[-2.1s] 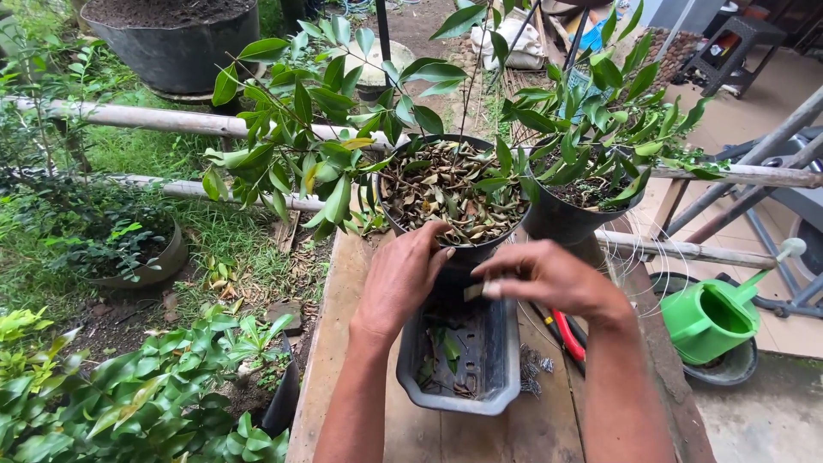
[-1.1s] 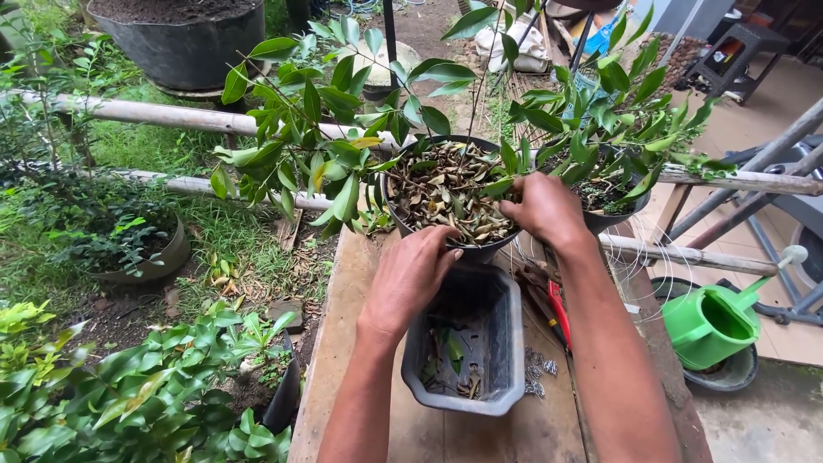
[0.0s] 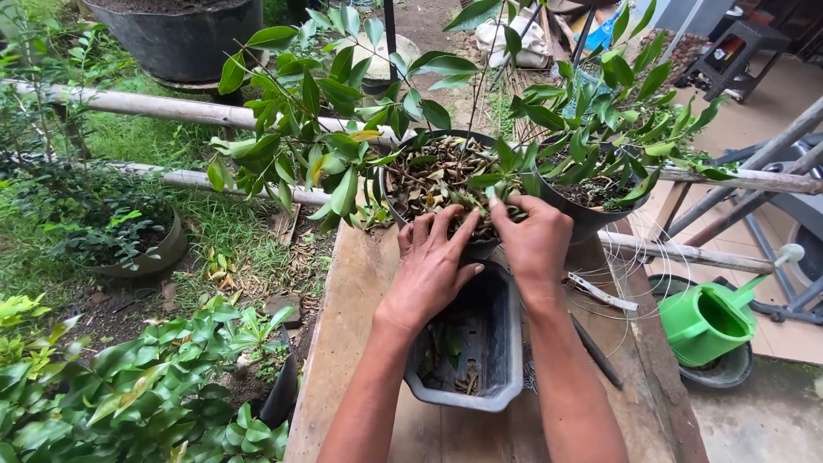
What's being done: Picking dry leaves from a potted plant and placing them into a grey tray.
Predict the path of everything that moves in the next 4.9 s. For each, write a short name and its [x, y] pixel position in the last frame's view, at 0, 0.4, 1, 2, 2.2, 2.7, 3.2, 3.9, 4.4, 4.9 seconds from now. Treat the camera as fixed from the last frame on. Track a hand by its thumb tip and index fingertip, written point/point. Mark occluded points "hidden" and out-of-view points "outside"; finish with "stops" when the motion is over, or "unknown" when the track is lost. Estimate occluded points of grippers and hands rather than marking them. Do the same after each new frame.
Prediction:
left hand: [478, 274]/[476, 215] [462, 237]/[444, 190] [453, 232]/[437, 190] [440, 219]/[435, 197] [439, 225]/[441, 207] [446, 228]/[446, 214] [450, 231]/[451, 218] [453, 233]/[449, 217] [453, 233]/[450, 217] [451, 232]/[445, 203]
right hand: [494, 201]/[500, 196] [457, 203]/[458, 189] [492, 203]/[483, 193] [525, 216]/[506, 197] [514, 218]/[502, 208] [521, 203]/[503, 197] [522, 207]/[506, 198] [529, 219]/[513, 206] [471, 226]/[469, 216] [463, 221]/[468, 217]

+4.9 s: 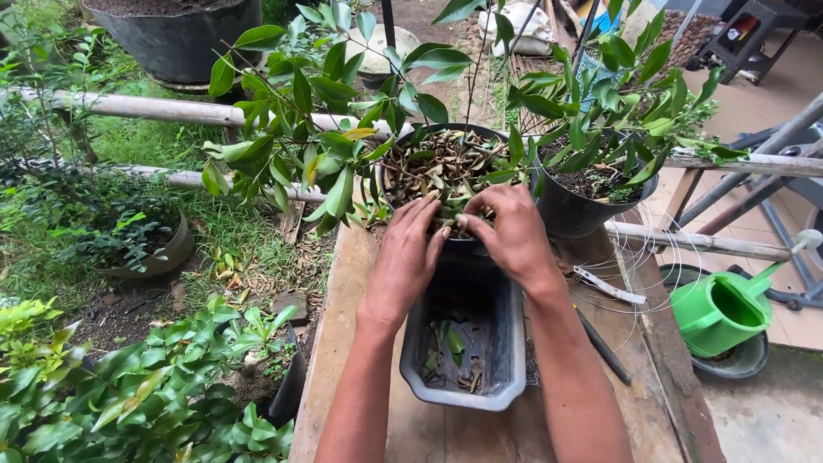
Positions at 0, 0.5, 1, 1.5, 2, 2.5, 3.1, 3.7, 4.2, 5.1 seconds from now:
narrow olive leaf: [453, 221] [468, 315] hidden hidden hidden hidden hidden hidden hidden hidden
pale green leaf: hidden hidden [456, 209] [470, 240] [454, 373] stops
small dark green leaf: hidden hidden hidden hidden [473, 214] [473, 214] [474, 217] [494, 266] hidden hidden
olive green oval leaf: hidden hidden hidden hidden hidden hidden hidden hidden [476, 212] [462, 309]
left hand: [449, 230]/[443, 201] [447, 229]/[441, 198] [446, 228]/[440, 199] [439, 221]/[435, 196] [463, 231]/[472, 220] [447, 251]/[455, 221] [444, 235]/[446, 227] [449, 224]/[445, 224] [450, 231]/[449, 223] [432, 223]/[429, 206]
right hand: [462, 218]/[468, 214] [483, 261]/[480, 265] [468, 217]/[462, 208] [483, 248]/[481, 244] [475, 203]/[471, 190] [480, 225]/[473, 218] [473, 217]/[469, 207] [477, 258]/[469, 248] [477, 212]/[472, 194] [474, 233]/[466, 228]

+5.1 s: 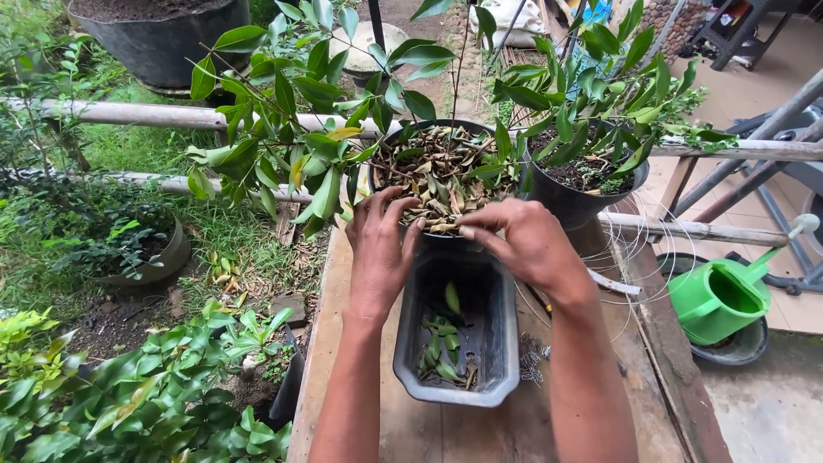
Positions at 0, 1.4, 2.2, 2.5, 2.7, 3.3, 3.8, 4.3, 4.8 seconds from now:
left hand: [421, 221]/[418, 205] [408, 213]/[406, 199] [391, 217]/[404, 206] [398, 215]/[408, 211] stops
right hand: [463, 230]/[455, 225] [440, 211]/[434, 195] [446, 217]/[443, 210] [443, 219]/[427, 218] [444, 223]/[424, 216] [435, 229]/[414, 218] [430, 211]/[415, 203] [429, 212]/[429, 206] [445, 187]/[441, 185]

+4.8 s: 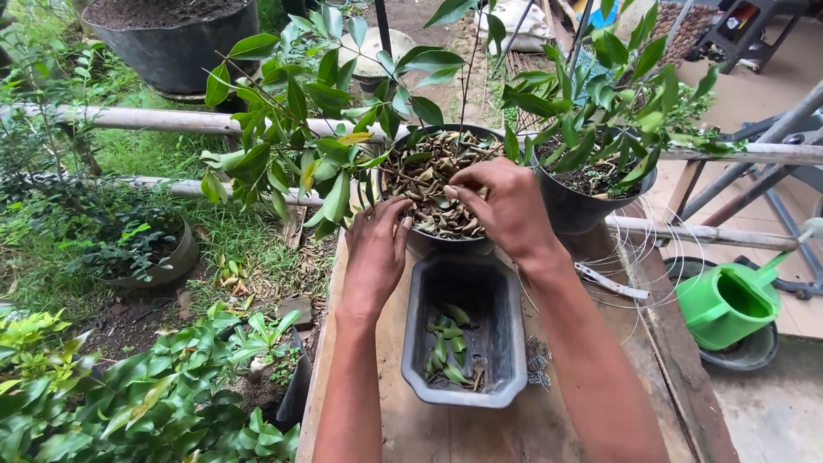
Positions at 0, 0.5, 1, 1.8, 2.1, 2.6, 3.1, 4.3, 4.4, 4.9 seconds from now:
long green leaf: hidden hidden hidden hidden hidden hidden hidden [512, 179] [514, 176] [438, 376]
right hand: [453, 191]/[448, 189] [445, 201]/[446, 201] [452, 195]/[449, 191] [480, 223]/[450, 209] [538, 214]/[513, 202] [511, 205]/[504, 201] [523, 200]/[504, 193] [536, 204]/[512, 191] [538, 205]/[520, 191] [492, 290]/[478, 288]

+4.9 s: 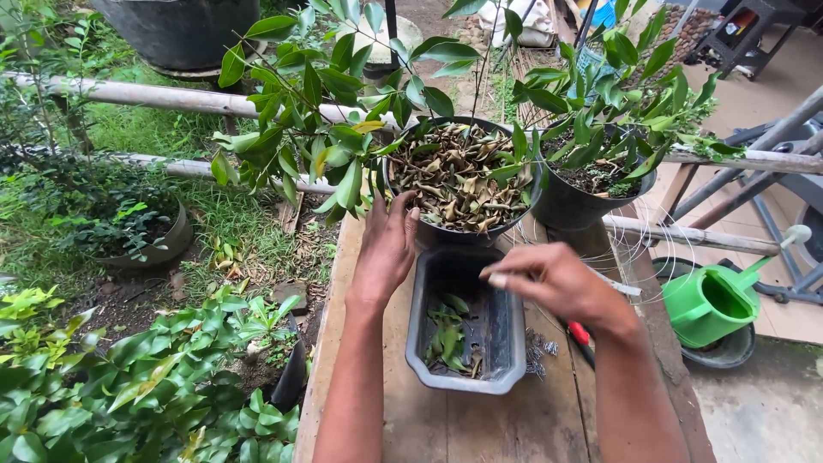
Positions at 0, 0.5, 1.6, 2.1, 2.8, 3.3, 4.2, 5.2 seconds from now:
slender green leaf: hidden hidden hidden hidden [512, 201] [495, 266] hidden hidden
left hand: [414, 210]/[412, 194] [426, 216]/[418, 195] [458, 238]/[477, 213] [469, 243]/[468, 204] [464, 244]/[468, 207] [457, 239]/[460, 199] [446, 242]/[431, 191] [453, 237]/[449, 191]
right hand: [498, 281]/[483, 279] [545, 214]/[531, 212] [519, 250]/[512, 237] [535, 223]/[513, 214] [512, 200]/[509, 193] [488, 240]/[489, 240] [462, 215]/[460, 197] [463, 215]/[458, 197]

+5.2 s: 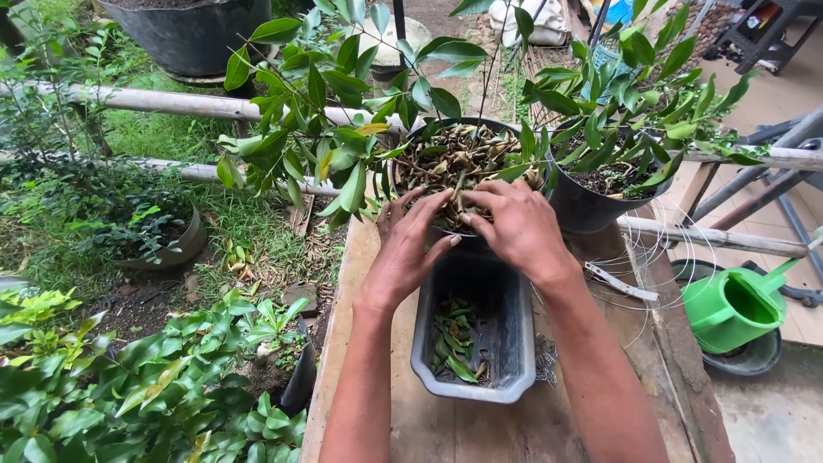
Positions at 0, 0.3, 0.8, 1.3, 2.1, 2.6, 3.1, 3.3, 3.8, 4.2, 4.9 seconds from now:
small green leaf: hidden hidden hidden [428, 194] [460, 236] [476, 337] stops
left hand: [458, 241]/[453, 193] [451, 243]/[425, 181] [452, 239]/[394, 167] [445, 240]/[398, 179] [443, 243]/[404, 188] [425, 240]/[398, 183] [436, 244]/[423, 187] [442, 246]/[431, 202] [443, 246]/[418, 195] [441, 250]/[418, 198] [440, 253]/[420, 201]
right hand: [468, 218]/[463, 200] [454, 199]/[451, 192] [425, 205]/[420, 206] [441, 196]/[432, 199] [473, 234]/[466, 230] [444, 225]/[428, 212] [487, 224]/[478, 199] [467, 206]/[458, 192] [479, 207]/[477, 185] [479, 204]/[483, 206] [513, 203]/[497, 198]

